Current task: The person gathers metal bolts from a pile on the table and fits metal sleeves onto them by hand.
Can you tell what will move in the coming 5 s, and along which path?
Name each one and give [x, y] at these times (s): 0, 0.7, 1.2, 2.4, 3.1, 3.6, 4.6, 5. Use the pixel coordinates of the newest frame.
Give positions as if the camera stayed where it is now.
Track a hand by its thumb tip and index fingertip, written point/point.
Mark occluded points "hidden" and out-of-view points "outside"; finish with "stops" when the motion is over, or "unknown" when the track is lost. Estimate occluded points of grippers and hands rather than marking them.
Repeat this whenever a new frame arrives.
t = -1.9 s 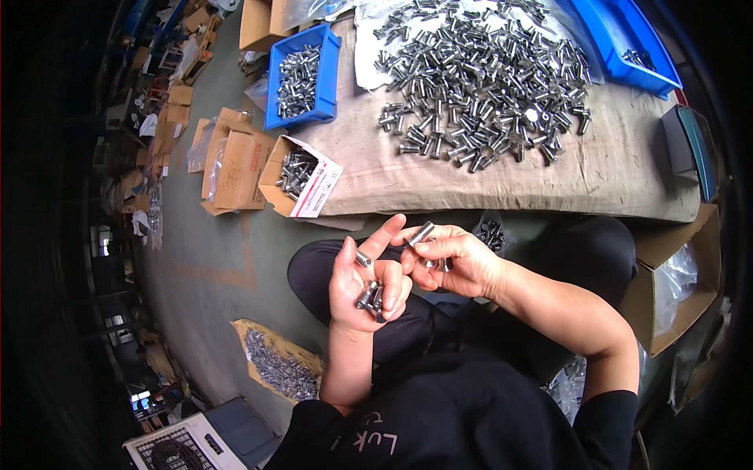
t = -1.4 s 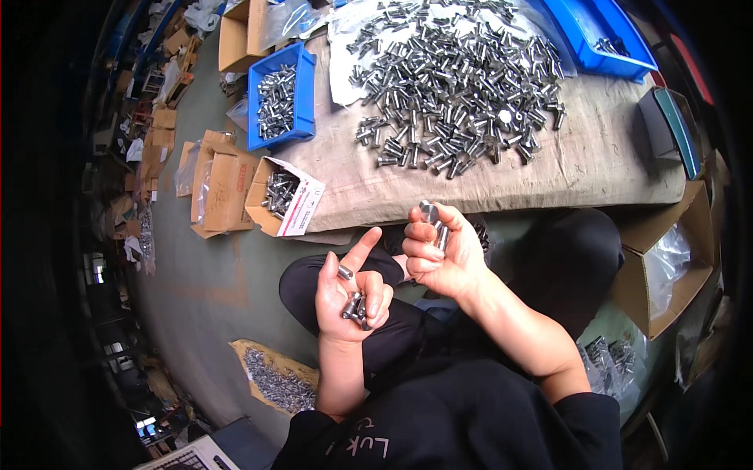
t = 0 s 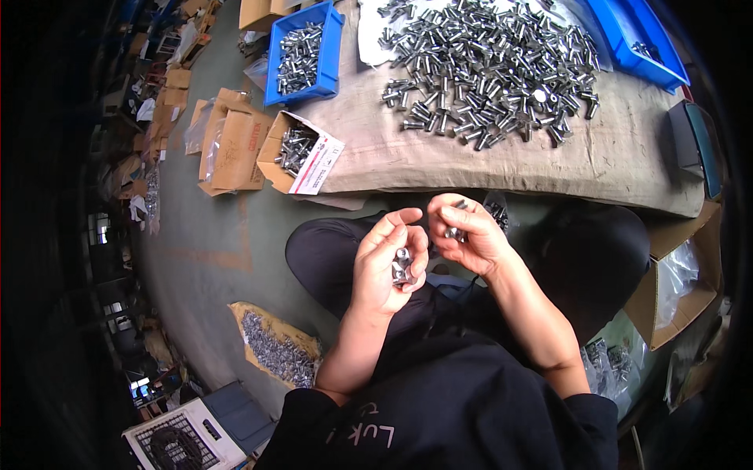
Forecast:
handful of metal bolts: [402, 267] [406, 249] [403, 247] [403, 244] [407, 255] [404, 242] hidden hidden
handful of metal bolts: [455, 228] [440, 248] [435, 248] [441, 247] [435, 256] [441, 249] hidden hidden
left hand: [398, 223]/[418, 212] [387, 214]/[408, 206] [381, 214]/[405, 221] [379, 214]/[404, 210] [378, 225]/[410, 221] [373, 228]/[410, 221] [427, 212]/[462, 199] [429, 232]/[457, 218]
right hand: [447, 209]/[434, 206] [409, 258]/[412, 248] [409, 257]/[410, 248] [416, 252]/[408, 241] [406, 273]/[408, 264] [412, 256]/[415, 247] [426, 238]/[435, 232] [412, 249]/[416, 224]

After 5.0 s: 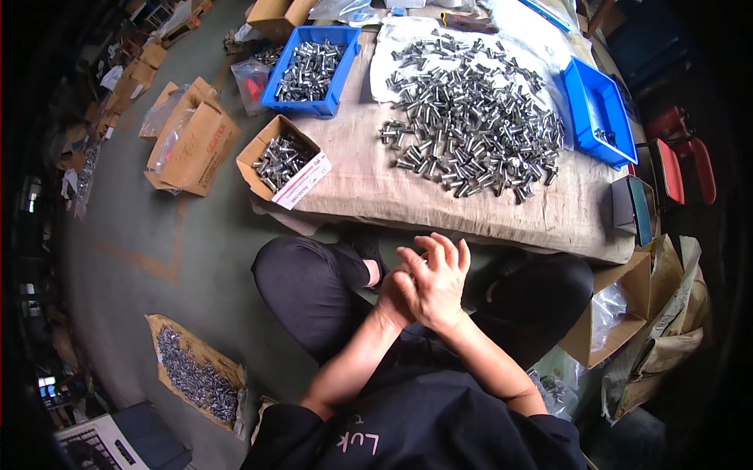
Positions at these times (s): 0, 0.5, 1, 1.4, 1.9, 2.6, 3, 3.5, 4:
handful of metal bolts: hidden [408, 278] [398, 279] [393, 281] [402, 294] [386, 285] [386, 284] [398, 298] [396, 299]
left hand: [408, 261]/[434, 252] [425, 276]/[432, 270] [420, 279]/[423, 259] [415, 279]/[417, 257] [399, 259]/[418, 259] [411, 279]/[412, 263] [412, 281]/[412, 260] [397, 265]/[418, 260] [391, 261]/[414, 265]
right hand: [399, 274]/[405, 251] [457, 251]/[415, 247] [438, 277]/[439, 271] [436, 282]/[441, 267] [456, 268]/[451, 259] [427, 285]/[430, 270] [430, 284]/[432, 265] [456, 265]/[450, 266] [412, 297]/[411, 282]

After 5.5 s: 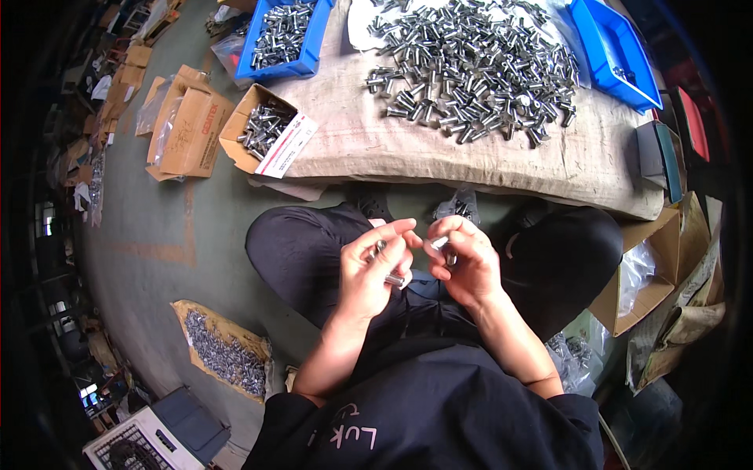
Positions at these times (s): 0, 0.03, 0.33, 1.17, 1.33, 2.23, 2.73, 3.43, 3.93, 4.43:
handful of metal bolts: [384, 261] [386, 261] [393, 247] [380, 256] [384, 258] [381, 256] [393, 261] [381, 250] stops
left hand: [398, 242]/[410, 223] [392, 237]/[409, 221] [370, 217]/[403, 211] [406, 252]/[407, 236] [410, 253]/[408, 230] [405, 249]/[406, 228] [374, 223]/[403, 214] [403, 244]/[407, 237] [403, 252]/[407, 234] [408, 252]/[406, 237]
right hand: [452, 231]/[442, 229] [457, 225]/[447, 227] [417, 261]/[415, 242] [421, 257]/[424, 236] [426, 255]/[426, 234] [428, 253]/[426, 234] [406, 268]/[405, 246] [422, 252]/[424, 238] stops

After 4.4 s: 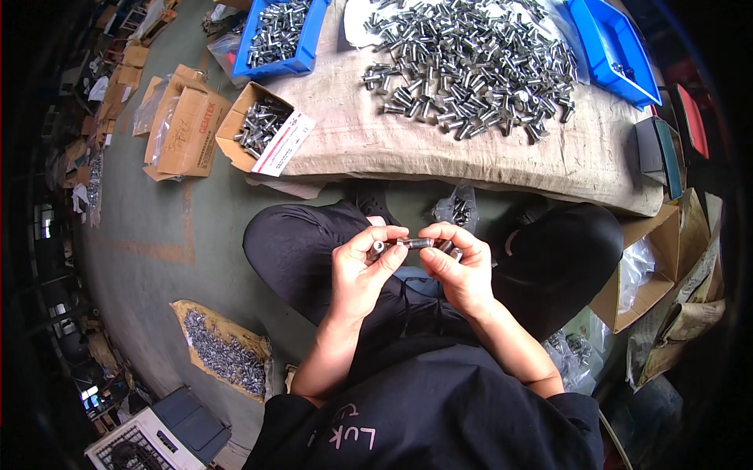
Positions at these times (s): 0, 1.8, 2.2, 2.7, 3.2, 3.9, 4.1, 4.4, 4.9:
handful of metal bolts: [376, 249] [384, 248] [386, 247] [390, 250] [400, 254] [401, 260] [388, 271] hidden hidden
handful of metal bolts: [449, 250] [451, 253] [451, 254] [446, 265] [426, 275] [434, 268] [446, 260] stops
left hand: [406, 250]/[404, 235] [405, 246]/[405, 225] [405, 248]/[406, 233] [383, 231]/[396, 216] [395, 244]/[399, 225] [397, 243]/[404, 224] [392, 241]/[400, 222] [400, 245]/[401, 225] [400, 251]/[403, 233]
right hand: [423, 253]/[422, 236] [426, 248]/[424, 233] [425, 248]/[423, 233] [449, 235]/[442, 241] [413, 250]/[406, 248] [424, 242]/[420, 241] [430, 242]/[433, 234] [422, 251]/[423, 235] [427, 252]/[424, 237]

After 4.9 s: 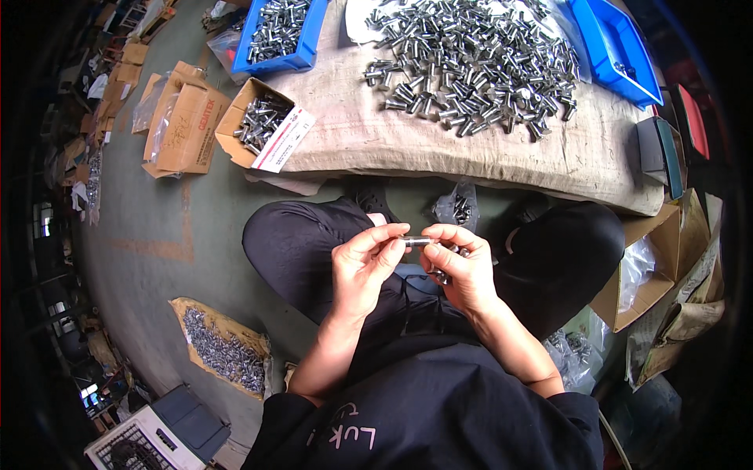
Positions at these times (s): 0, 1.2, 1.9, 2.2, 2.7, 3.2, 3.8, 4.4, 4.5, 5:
handful of metal bolts: hidden [376, 257] [378, 260] [377, 259] [377, 260] [377, 260] [378, 260] [390, 253] [390, 250] hidden
handful of metal bolts: [447, 260] [446, 258] [449, 259] [449, 259] [447, 260] [448, 262] [446, 263] [445, 270] [430, 273] [434, 261]
left hand: [401, 248]/[405, 229] [405, 250]/[403, 240] [409, 252]/[408, 242] [409, 253]/[407, 242] [406, 254]/[404, 243] [381, 228]/[401, 238] [408, 256]/[400, 223] [374, 229]/[380, 202] [371, 227]/[374, 198] [373, 227]/[383, 215]
right hand: [428, 249]/[425, 234] [423, 251]/[421, 238] [427, 252]/[424, 237] [425, 253]/[422, 238] [423, 254]/[421, 242] [429, 250]/[426, 236] [430, 249]/[423, 236] [442, 238]/[436, 242] [415, 256]/[412, 250] [416, 251]/[414, 238]

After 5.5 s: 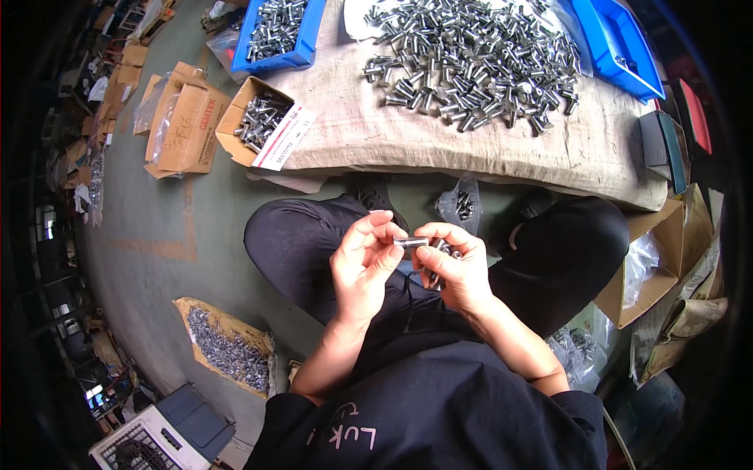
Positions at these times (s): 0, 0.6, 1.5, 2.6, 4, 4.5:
handful of metal bolts: [440, 257] [442, 257] [487, 230] hidden [457, 216] hidden
left hand: [398, 245]/[389, 216] [388, 242]/[378, 214] [463, 205]/[437, 191] [599, 391]/[627, 350] [614, 422]/[649, 375] [494, 176]/[491, 170]
right hand: [419, 251]/[417, 235] [419, 257]/[417, 238] [488, 209]/[485, 213] [482, 212]/[474, 202] [462, 226]/[453, 206] [465, 229]/[461, 211]

